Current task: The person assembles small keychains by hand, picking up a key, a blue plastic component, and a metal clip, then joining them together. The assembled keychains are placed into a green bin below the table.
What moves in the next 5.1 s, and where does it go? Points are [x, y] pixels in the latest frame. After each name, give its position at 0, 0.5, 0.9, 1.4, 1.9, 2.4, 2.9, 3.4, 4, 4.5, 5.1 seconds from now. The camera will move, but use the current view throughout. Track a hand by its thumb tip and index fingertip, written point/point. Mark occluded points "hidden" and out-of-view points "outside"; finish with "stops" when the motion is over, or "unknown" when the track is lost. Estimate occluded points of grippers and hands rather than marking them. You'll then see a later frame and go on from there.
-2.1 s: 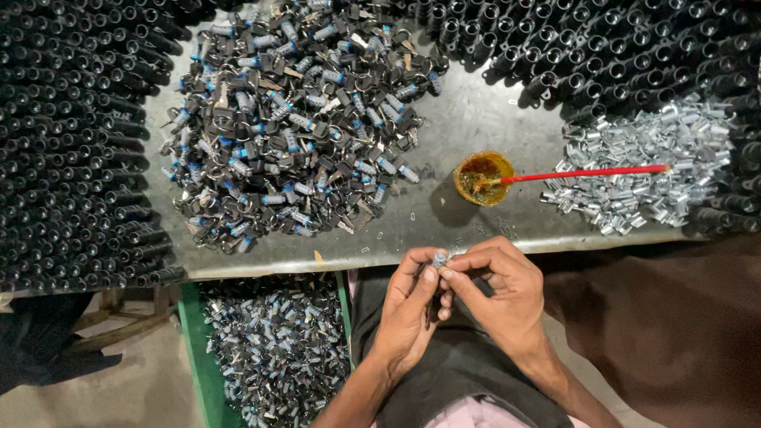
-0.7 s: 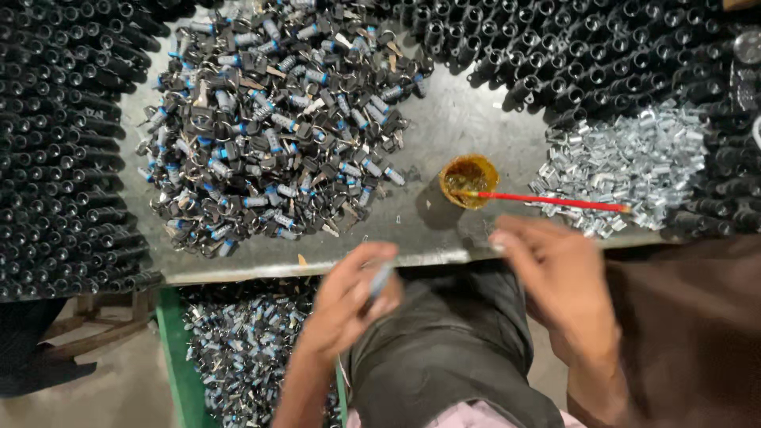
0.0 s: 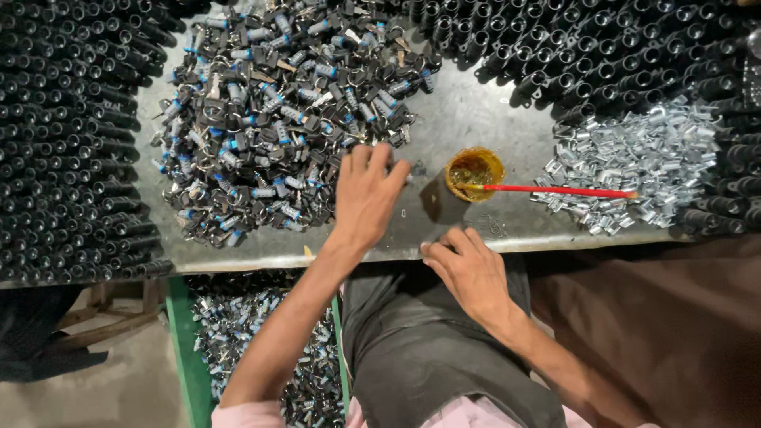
red-handled brush: [547, 190] [547, 190] [547, 190] [547, 190] [559, 221] [537, 193] stops
lock cylinder with keys: [408, 178] [417, 250] [427, 261] [421, 240] [434, 212] hidden hidden hidden hidden hidden hidden
lock cylinder with keys: [382, 166] [382, 166] [382, 166] [382, 166] [382, 166] [382, 166] [402, 163] [390, 239] [393, 255] [400, 248] [401, 247]
left hand: [400, 179]/[402, 168] [407, 257]/[417, 245] [415, 266]/[429, 261] [412, 248]/[418, 236] [418, 218]/[434, 217] [355, 252]/[339, 237] [395, 179]/[385, 173] [413, 254]/[417, 250] [419, 263]/[417, 266] [427, 254]/[425, 268] [430, 256]/[430, 259]
right hand: [428, 266]/[426, 247] [447, 273]/[452, 266] [440, 275]/[443, 266] [529, 209]/[549, 187] [568, 215]/[567, 216] [467, 248]/[467, 233] [433, 261]/[433, 233] [449, 269]/[450, 258] [434, 276]/[436, 267] [433, 270]/[433, 264] [439, 266]/[443, 260]

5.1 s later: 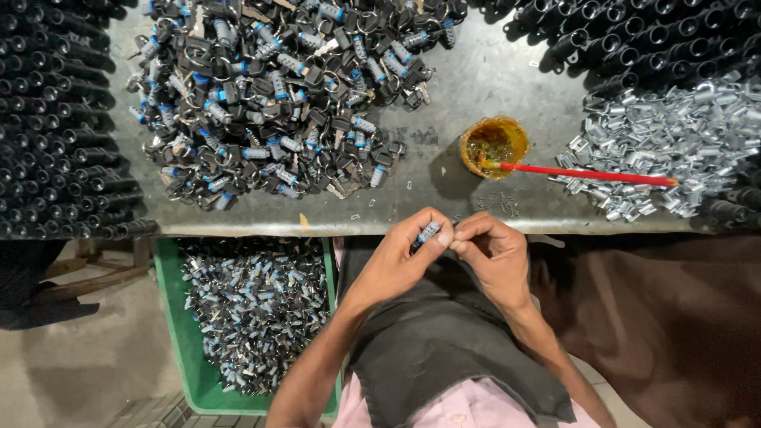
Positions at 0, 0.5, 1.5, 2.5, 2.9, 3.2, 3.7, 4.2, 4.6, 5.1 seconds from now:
red-handled brush: [580, 174] [580, 174] [580, 174] [628, 181] [624, 202] [596, 149] stops
lock cylinder with keys: [428, 232] [427, 216] [452, 234] [456, 176] [454, 190] hidden hidden hidden hidden hidden
lock cylinder with keys: [377, 176] [377, 176] [377, 176] [377, 176] [377, 176] [377, 176] [382, 183] [421, 232] [433, 239] [455, 197]
left hand: [448, 235]/[447, 237] [439, 212]/[428, 214] [445, 243]/[455, 233] [439, 182]/[451, 179] [435, 197]/[449, 191] [329, 278]/[320, 266] [386, 191]/[374, 181] [414, 245]/[424, 225] [427, 249]/[440, 234] [436, 206]/[443, 198]
right hand: [454, 245]/[459, 238] [455, 226]/[463, 222] [460, 244]/[470, 237] [616, 173]/[615, 168] [612, 186]/[613, 183] [462, 251]/[460, 222] [435, 242]/[430, 227] [439, 248]/[445, 242] [447, 249]/[451, 242] [575, 153]/[582, 141]

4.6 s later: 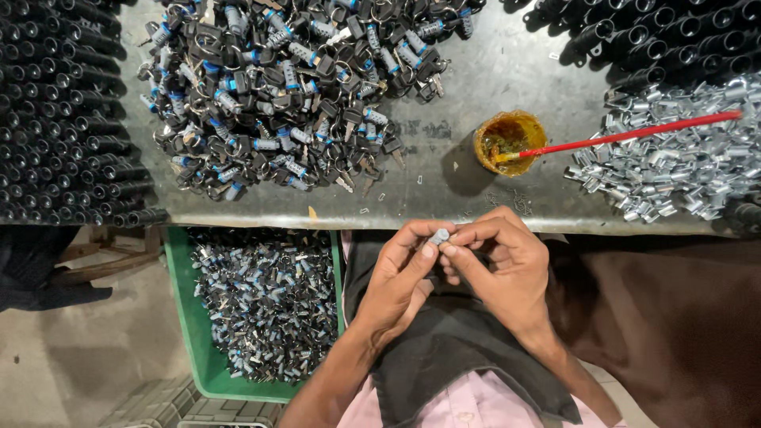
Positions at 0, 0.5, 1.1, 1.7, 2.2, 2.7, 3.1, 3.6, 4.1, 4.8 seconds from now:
red-handled brush: [616, 138] [612, 146] [642, 208] [616, 122] stops
lock cylinder with keys: [439, 238] [462, 196] [450, 233] hidden hidden hidden hidden hidden hidden hidden
lock cylinder with keys: hidden hidden hidden hidden [369, 186] [405, 170] [405, 170] [405, 170] [405, 170] [403, 192]
left hand: [432, 247]/[447, 232] [443, 204]/[451, 195] [441, 234]/[454, 223] [380, 157]/[387, 138] [319, 147]/[335, 149] [452, 243]/[453, 234] [449, 238]/[448, 242] [446, 221]/[445, 227] [420, 196]/[419, 179] [380, 181]/[382, 180]
right hand: [453, 248]/[458, 241] [590, 153]/[597, 140] [617, 185]/[622, 184] [470, 241]/[472, 215] [464, 235]/[460, 215] [465, 249]/[469, 238] [461, 253]/[464, 245] [462, 233]/[468, 227] [485, 227]/[490, 231] [434, 226]/[442, 217]

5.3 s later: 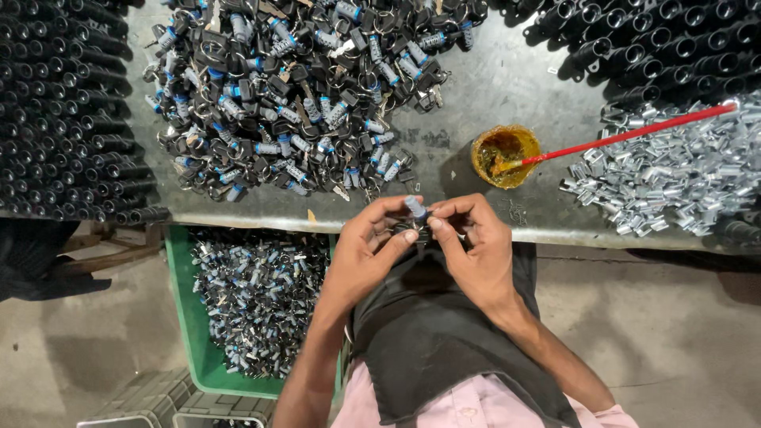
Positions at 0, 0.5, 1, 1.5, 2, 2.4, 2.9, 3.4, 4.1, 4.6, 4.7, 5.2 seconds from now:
red-handled brush: [616, 138] [616, 138] [616, 138] [616, 138] [616, 138] [616, 138] [616, 138] [616, 138] [616, 138] [616, 138] [617, 143] [617, 210]
lock cylinder with keys: [415, 208] [418, 197] [428, 199] [405, 209] [403, 202] [398, 201] [392, 223] [402, 240] [430, 243] [447, 219] [466, 198] [470, 189]
left hand: [415, 234]/[417, 199] [410, 231]/[400, 207] [406, 222]/[407, 204] [383, 223]/[380, 206] [379, 209]/[388, 199] [385, 215]/[374, 184] [397, 237]/[395, 216] [394, 233]/[411, 230] [421, 249]/[432, 240] [436, 231]/[443, 217] [451, 207]/[460, 199] [448, 195]/[463, 191]
right hand: [435, 221]/[440, 213] [433, 218]/[437, 210] [437, 223]/[443, 215] [414, 237]/[419, 229] [410, 217]/[412, 210] [409, 212]/[413, 204] [411, 224]/[413, 217] [427, 249]/[435, 243] [444, 257]/[449, 248] [587, 163]/[620, 134] [597, 150]/[607, 141] [620, 199]/[616, 205]

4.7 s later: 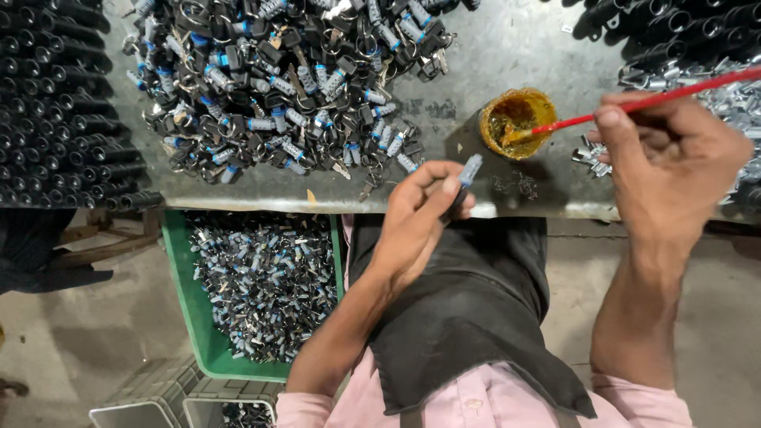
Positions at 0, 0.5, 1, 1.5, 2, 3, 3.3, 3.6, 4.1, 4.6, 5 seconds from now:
red-handled brush: [633, 106] [631, 179] [615, 144] [615, 144] [615, 144] [615, 144] [615, 144] [615, 144] [648, 162] [612, 148] [612, 148]
lock cylinder with keys: [470, 171] [474, 162] [412, 207] hidden hidden hidden hidden hidden hidden hidden hidden
lock cylinder with keys: [405, 162] [405, 162] [405, 162] [393, 172] [381, 182] [437, 178] [450, 202] [462, 213] [471, 150] hidden hidden
left hand: [454, 181]/[463, 173] [451, 169]/[467, 165] [395, 208]/[418, 181] [391, 179]/[396, 163] [364, 163]/[391, 166] [440, 185]/[445, 168] [442, 211]/[452, 203] [450, 217]/[466, 208] [450, 158]/[463, 155] [360, 261]/[350, 241] [399, 157]/[388, 146]
right hand: [610, 115]/[621, 105] [634, 166]/[630, 173] [563, 166]/[570, 149] [474, 218]/[467, 196] [479, 215]/[480, 206] [470, 203]/[476, 195] [464, 214]/[469, 207] [469, 225]/[487, 212] [637, 157]/[635, 156] [518, 220]/[521, 196] [447, 222]/[444, 188]

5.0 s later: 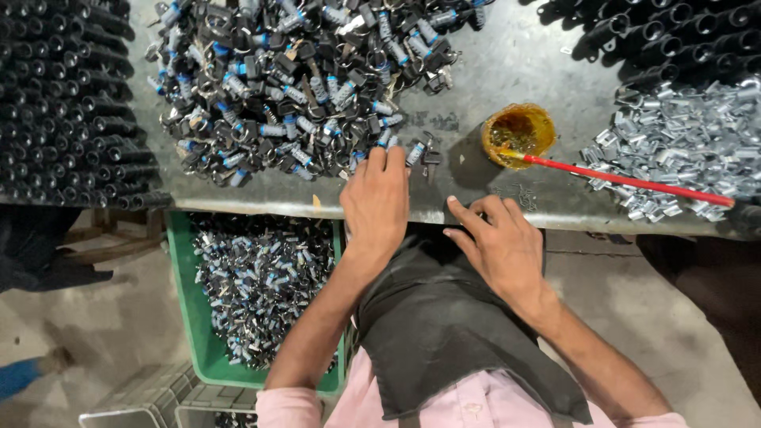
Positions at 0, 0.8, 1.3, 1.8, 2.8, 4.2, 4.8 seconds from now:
red-handled brush: [616, 178] [616, 178] [616, 178] [616, 178] [616, 178] [616, 178] [635, 142]
lock cylinder with keys: [415, 153] [438, 214] [456, 227] [466, 200] hidden hidden hidden
lock cylinder with keys: [392, 143] [392, 143] [392, 143] [392, 143] [392, 143] [454, 229] [474, 179]
left hand: [408, 170]/[398, 159] [434, 222]/[448, 207] [444, 235]/[459, 226] [447, 211]/[455, 202] [390, 191]/[376, 185] [443, 236]/[459, 226] [458, 190]/[467, 182]
right hand: [452, 235]/[451, 202] [470, 243]/[480, 238] [468, 240]/[473, 232] [581, 186]/[612, 162] [451, 219]/[452, 187] [469, 242]/[474, 234] [605, 149]/[610, 141]

